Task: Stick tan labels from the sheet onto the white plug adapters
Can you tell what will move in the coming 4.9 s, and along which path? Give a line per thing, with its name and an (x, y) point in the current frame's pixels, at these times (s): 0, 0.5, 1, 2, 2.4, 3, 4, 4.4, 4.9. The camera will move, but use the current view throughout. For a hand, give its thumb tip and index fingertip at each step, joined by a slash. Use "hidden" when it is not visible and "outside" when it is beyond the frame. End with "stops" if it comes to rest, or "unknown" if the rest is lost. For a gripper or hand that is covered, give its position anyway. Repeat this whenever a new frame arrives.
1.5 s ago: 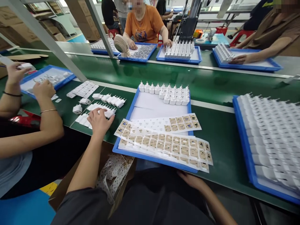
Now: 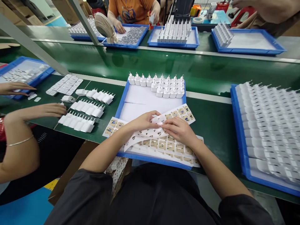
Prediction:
white plug adapter: (160, 92) (160, 92) (160, 92) (159, 104) (167, 121) (169, 124) stops
tan label: hidden (166, 122) (166, 128) (167, 130) (173, 126) stops
left hand: (161, 127)/(161, 119) (154, 122)/(156, 113) (157, 103)/(160, 89) (160, 110)/(159, 101) (167, 126)/(167, 117) (169, 131)/(168, 120) stops
right hand: (165, 129)/(161, 127) (172, 125)/(170, 126) (167, 127)/(166, 128) (169, 127)/(168, 128) (178, 123)/(177, 122) (178, 121)/(178, 120) (177, 121)/(178, 120) stops

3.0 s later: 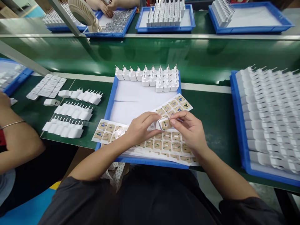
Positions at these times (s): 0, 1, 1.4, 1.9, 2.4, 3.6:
right hand: (171, 120)/(171, 119) (170, 121)/(171, 119) (169, 122)/(170, 120) (170, 122)/(170, 121) (167, 123)/(167, 117) (170, 125)/(165, 122)

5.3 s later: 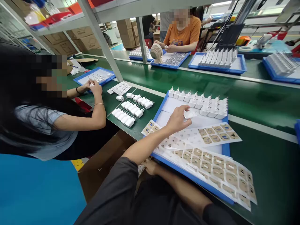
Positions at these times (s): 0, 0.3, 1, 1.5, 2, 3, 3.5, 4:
white plug adapter: (190, 114) (174, 97) (143, 114) (144, 117) stops
tan label: hidden hidden hidden hidden hidden (222, 136) (204, 144) (203, 145)
left hand: (189, 119)/(190, 109) (175, 103)/(172, 90) (144, 117)/(144, 108) (199, 134)/(195, 128) (200, 142)/(200, 136) (197, 131)/(193, 134) (191, 117)/(193, 109) (192, 107)/(194, 102)
right hand: (136, 167)/(136, 163) (141, 168)/(141, 165) (150, 167)/(150, 167) (221, 224)/(206, 218) (218, 151)/(210, 146) (223, 141)/(221, 141) (209, 142)/(206, 142) (208, 143)/(204, 143)

